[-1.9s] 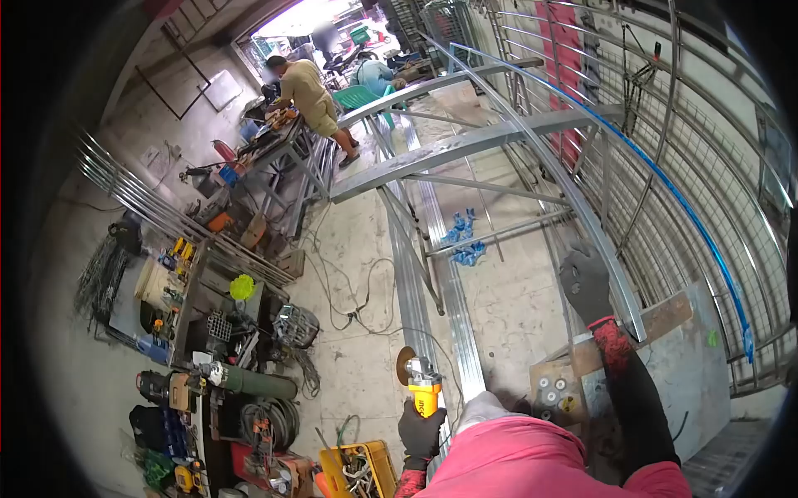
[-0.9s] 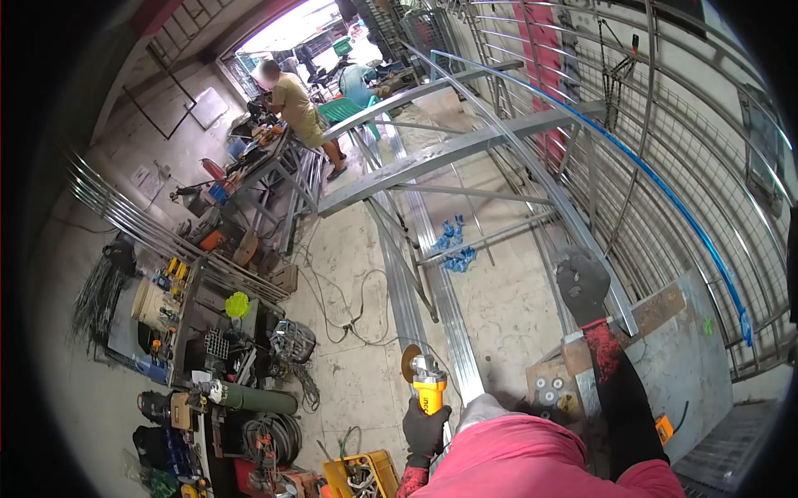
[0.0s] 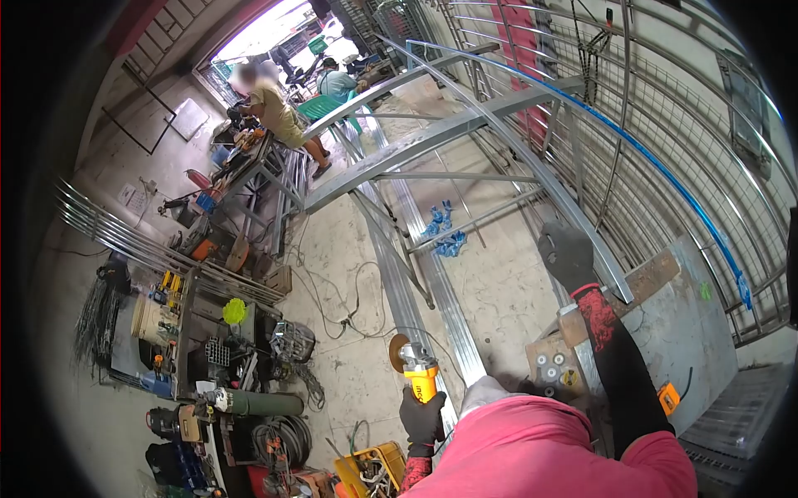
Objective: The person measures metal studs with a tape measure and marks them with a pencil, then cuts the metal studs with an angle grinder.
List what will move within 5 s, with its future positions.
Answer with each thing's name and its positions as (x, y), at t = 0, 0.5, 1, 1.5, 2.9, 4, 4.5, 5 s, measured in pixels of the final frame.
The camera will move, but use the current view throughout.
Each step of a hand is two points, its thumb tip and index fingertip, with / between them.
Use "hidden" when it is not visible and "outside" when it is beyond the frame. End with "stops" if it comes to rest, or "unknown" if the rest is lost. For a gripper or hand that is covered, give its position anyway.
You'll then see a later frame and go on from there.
yellow angle grinder: (421, 378) (416, 384) (415, 381) (421, 376) (418, 367) (431, 344) (438, 333) (535, 288)
short galvanized metal stud: (582, 352) (586, 364) (588, 360) (589, 368) (616, 371) (618, 347) (627, 360) (622, 352)
small metal offcut: hidden hidden (561, 247) (567, 255) (706, 367) hidden (701, 361) (701, 361)
left hand: (441, 395)/(424, 395) (437, 397)/(421, 394) (436, 395)/(419, 392) (440, 391)/(424, 388) (437, 382)/(421, 373) (449, 361)/(443, 360) (454, 351)/(449, 352) (547, 323)/(534, 302)
right hand: (547, 239)/(547, 235) (561, 239)/(563, 224) (567, 256)/(569, 234) (575, 265)/(583, 268) (705, 359)/(707, 361) (618, 363)/(625, 349) (615, 352)/(628, 337) (565, 352)/(559, 326)

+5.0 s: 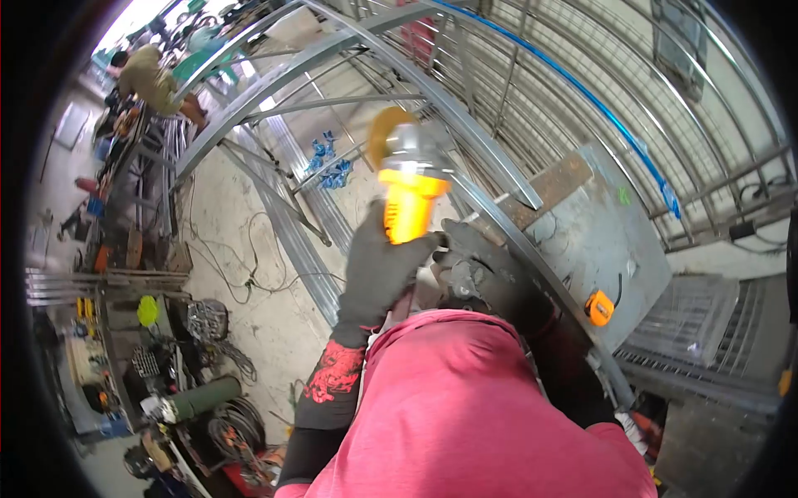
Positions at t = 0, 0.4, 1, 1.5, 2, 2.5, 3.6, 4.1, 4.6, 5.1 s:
yellow angle grinder: (409, 199) (512, 176) (479, 132) (465, 126) (443, 129) (443, 135) (412, 120) (427, 117) (407, 115) (453, 127)
short galvanized metal stud: (539, 264) (539, 264) (488, 211) (496, 221) (497, 226) (493, 225) (488, 216) (486, 212) (484, 212) (491, 224)
left hand: (431, 239)/(412, 217) (498, 213)/(490, 187) (434, 187)/(447, 181) (450, 190)/(464, 175) (450, 197)/(464, 185) stops
right hand: (464, 272)/(451, 240) (481, 247)/(487, 224) (470, 152)/(493, 140) (456, 148)/(484, 124) (434, 148)/(461, 125) (430, 160)/(459, 134) (407, 138)/(424, 119) (419, 134)/(443, 112) (400, 130)/(418, 115) (445, 153)/(467, 125)

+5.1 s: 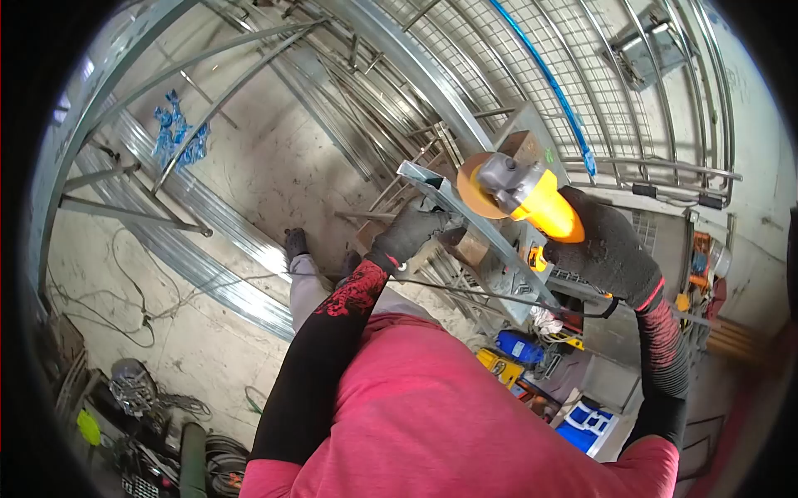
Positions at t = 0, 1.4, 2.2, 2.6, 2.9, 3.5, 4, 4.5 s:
yellow angle grinder: (540, 202) (488, 212) (162, 206) (142, 226) (133, 239) (134, 248) (134, 251) (158, 226)
short galvanized metal stud: (497, 240) (582, 295) (505, 265) (508, 241) (561, 232) (628, 174) (663, 317) (623, 235)
left hand: (455, 217)/(455, 198) (455, 261)/(452, 221) (211, 265)/(205, 223) (186, 272)/(183, 239) (184, 278)/(174, 244) (178, 284)/(174, 250) (169, 283)/(173, 247) (197, 271)/(205, 236)
right hand: (554, 254)/(554, 203) (501, 280)/(537, 232) (514, 261)/(513, 264) (532, 258)/(536, 250) (583, 243)/(590, 232) (640, 164)/(644, 150) (763, 360)/(771, 346) (605, 329)/(612, 313)

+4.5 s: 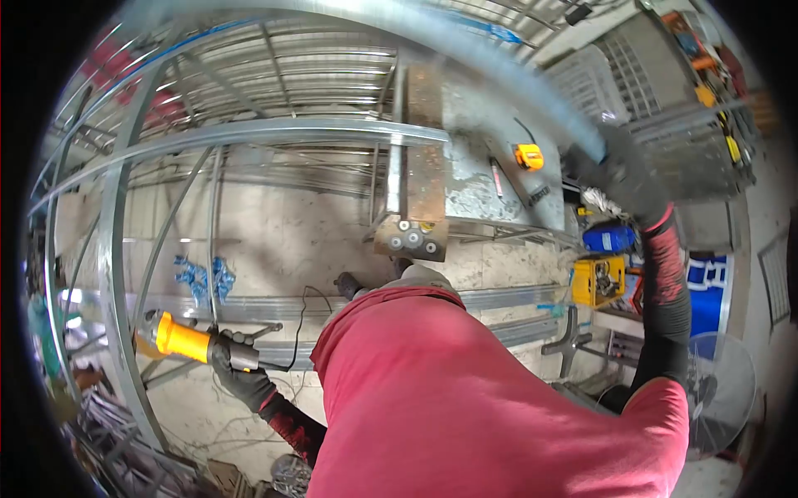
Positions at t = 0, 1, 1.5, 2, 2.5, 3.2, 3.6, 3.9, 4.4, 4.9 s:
yellow angle grinder: (182, 340) (213, 364) (218, 348) (248, 242) (274, 228) (231, 363) (185, 432) (122, 403) (98, 369) (96, 361)
short galvanized metal stud: (480, 52) (432, 175) (422, 169) (396, 182) (396, 182) (398, 175) (397, 170) (371, 172) stops
left hand: (218, 351)/(218, 328) (262, 366)/(249, 351) (272, 352)/(260, 336) (318, 288)/(290, 274) (346, 293)/(336, 268) (291, 347)/(267, 330) (217, 411)/(212, 407) (155, 402)/(151, 411) (124, 378)/(115, 378) (119, 369)/(110, 365)
right hand: (577, 160)/(575, 135) (489, 196)/(475, 173) (461, 175)/(447, 130) (285, 279)/(274, 277) (291, 260)/(271, 246) (391, 206)/(375, 166) (413, 178)/(407, 145) (403, 173)/(394, 154) stops

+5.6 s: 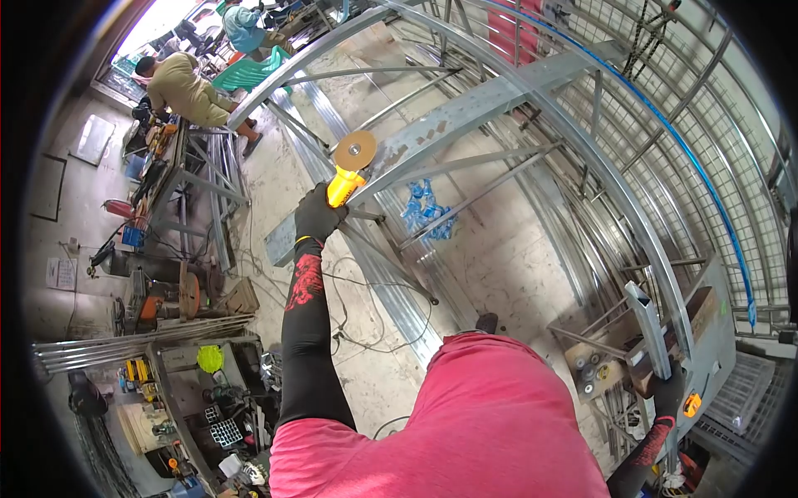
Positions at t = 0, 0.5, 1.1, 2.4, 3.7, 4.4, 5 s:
short galvanized metal stud: (660, 356) (661, 358) (660, 357) (654, 369) (640, 367) (581, 246) (562, 237)
left hand: (344, 209)/(329, 188) (344, 209)/(329, 189) (345, 208)/(329, 187) (632, 287)/(634, 302) (616, 280)/(625, 280) (487, 144)/(494, 155) (428, 170)/(416, 171)
right hand: (660, 373)/(671, 357) (661, 373)/(672, 359) (662, 373)/(671, 359) (660, 374)/(668, 364) (677, 448)/(687, 430) (675, 341)/(660, 330) (659, 328)/(643, 313)

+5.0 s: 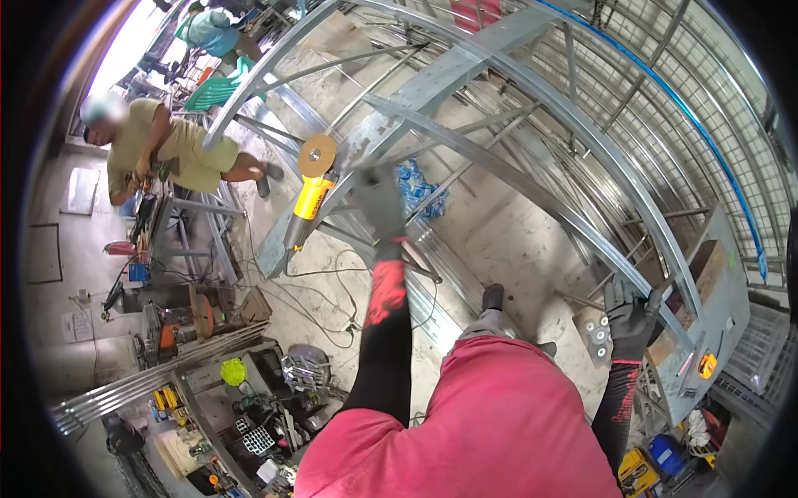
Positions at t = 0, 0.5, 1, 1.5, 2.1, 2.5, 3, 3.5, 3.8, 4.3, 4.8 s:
yellow angle grinder: (311, 197) (319, 189) (548, 334) (578, 342) (611, 350) (631, 354) stops
short galvanized metal stud: (549, 203) (582, 221) stops
orange tape measure: (707, 365) (707, 365) (707, 365) (707, 365) (707, 365) (708, 363) (726, 343) (651, 378) (645, 387) (655, 420) (647, 411)
left hand: (388, 162)/(378, 165) (330, 208)/(324, 197) (536, 352)/(536, 330) (591, 331)/(591, 322) (598, 333)/(599, 322) (588, 385)/(593, 371) (565, 403)/(555, 381) (667, 435)/(673, 407) (660, 437)/(665, 412) (646, 401)/(641, 393) (601, 333)/(604, 330)
right hand: (660, 295)/(641, 279) (640, 344)/(626, 329) (601, 435)/(605, 431) (562, 494)/(563, 490) (609, 464)/(615, 463) (707, 382)/(725, 369) (719, 363)/(730, 348) (648, 428)/(672, 406) (632, 448)/(678, 404) (659, 433)/(666, 412) (652, 408)/(649, 405)

